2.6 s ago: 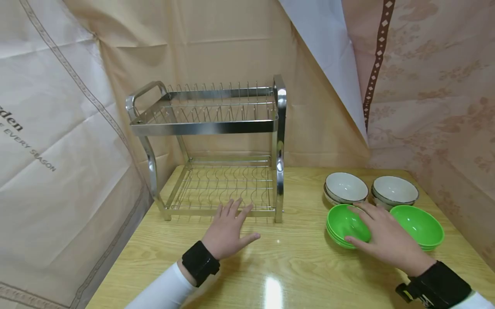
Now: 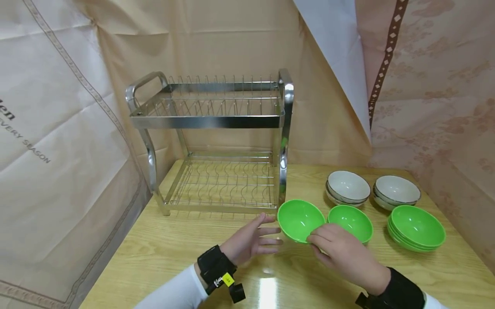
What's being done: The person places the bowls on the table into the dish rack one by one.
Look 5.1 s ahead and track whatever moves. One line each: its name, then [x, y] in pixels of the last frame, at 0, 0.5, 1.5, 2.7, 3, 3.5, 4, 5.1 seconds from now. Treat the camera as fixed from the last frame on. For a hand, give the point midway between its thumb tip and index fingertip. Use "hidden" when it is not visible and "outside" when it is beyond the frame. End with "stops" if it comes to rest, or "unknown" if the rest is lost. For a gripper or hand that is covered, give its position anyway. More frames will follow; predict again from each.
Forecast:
small green plastic bowl: [301, 220] [283, 227] [245, 174] [261, 159] stops
left hand: [271, 216] [269, 216] [235, 173] [262, 158] [262, 157] [259, 159] [257, 160] [282, 217]
right hand: [310, 244] [293, 255] [273, 219] [259, 225] [260, 226] [259, 228] [261, 229] [325, 223]

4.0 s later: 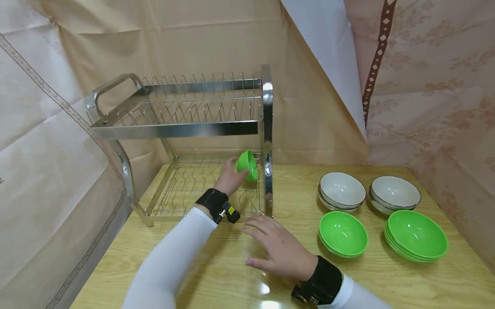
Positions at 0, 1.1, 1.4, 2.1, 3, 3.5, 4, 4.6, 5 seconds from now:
small green plastic bowl: [343, 233] [343, 233] [341, 224] [340, 225] [338, 222] [337, 220] [336, 212] [281, 246] [280, 246]
left hand: [243, 164] [268, 230] [267, 230] [269, 232] [271, 234] [270, 232] [260, 217] [270, 228] [269, 228]
right hand: [243, 244] [315, 234] [325, 245] [326, 247] [330, 244] [332, 242] [332, 236] [290, 276] [288, 278]

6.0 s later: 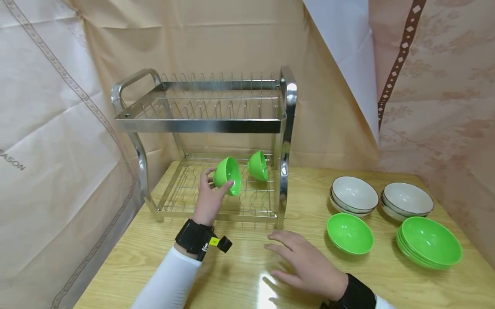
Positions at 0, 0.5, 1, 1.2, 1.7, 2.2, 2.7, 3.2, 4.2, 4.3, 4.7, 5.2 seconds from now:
small green plastic bowl: [228, 176] [231, 168] [237, 163] [239, 163] stops
small green plastic bowl: [350, 233] [350, 233] [350, 233] [350, 233] [350, 233] [350, 233] [350, 233] [350, 233] [361, 229] [362, 229] [352, 228] [324, 234]
left hand: [226, 174] [234, 165] [239, 162] [240, 162] [239, 162] [241, 165] [278, 206] [297, 235] [288, 222] stops
right hand: [269, 259] [250, 251] [252, 255] [252, 257] [250, 260] [257, 260] [294, 250] [316, 238] [339, 248] [341, 249] [337, 251] [317, 262]

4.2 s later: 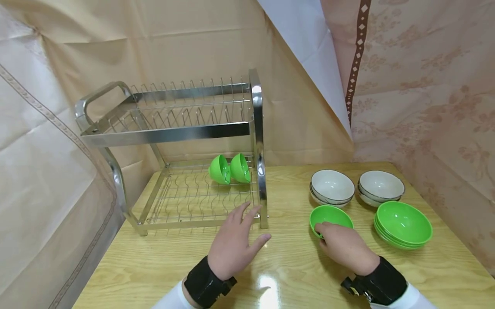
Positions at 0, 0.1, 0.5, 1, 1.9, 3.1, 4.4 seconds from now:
small green plastic bowl: [331, 219] [331, 219] [320, 219] [288, 227] [241, 206] [193, 171] [199, 170]
left hand: [267, 220] [265, 218] [265, 217] [266, 216] [227, 200] [194, 170] [195, 169]
right hand: [320, 239] [320, 240] [317, 242] [295, 256] [289, 249] [234, 264] [234, 267]

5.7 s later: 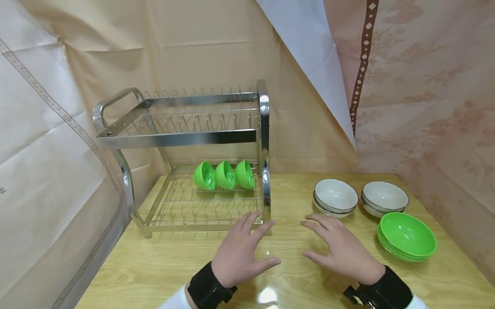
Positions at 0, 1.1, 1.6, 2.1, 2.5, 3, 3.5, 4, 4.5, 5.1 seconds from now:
white ceramic bowl with dark rim: [336, 195] [335, 192] [335, 191] [334, 193] [328, 190] [288, 218] [279, 228] [267, 230] [198, 209] [175, 180]
left hand: [278, 240] [275, 237] [274, 238] [274, 236] [264, 223] [258, 218] [260, 223] [249, 228] [188, 213] [175, 181]
right hand: [302, 237] [323, 206] [324, 206] [325, 203] [318, 206] [282, 243] [272, 260] [264, 262] [251, 251] [207, 246]

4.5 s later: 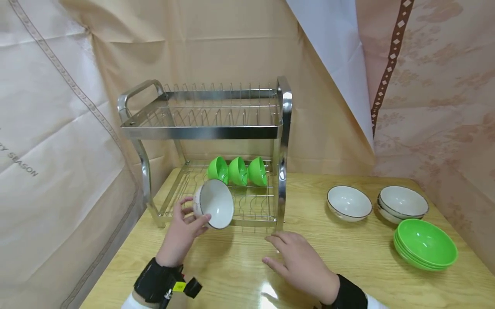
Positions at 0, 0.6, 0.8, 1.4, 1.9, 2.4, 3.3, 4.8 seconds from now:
white ceramic bowl with dark rim: [214, 203] [192, 174] [195, 170] [202, 163] [201, 164] [199, 167] stops
left hand: [204, 206] [191, 175] [195, 171] [202, 164] [200, 163] [195, 164] [206, 164] [285, 229]
right hand: [265, 249] [221, 240] [221, 241] [222, 242] [224, 242] [224, 243] [237, 243] [340, 210]

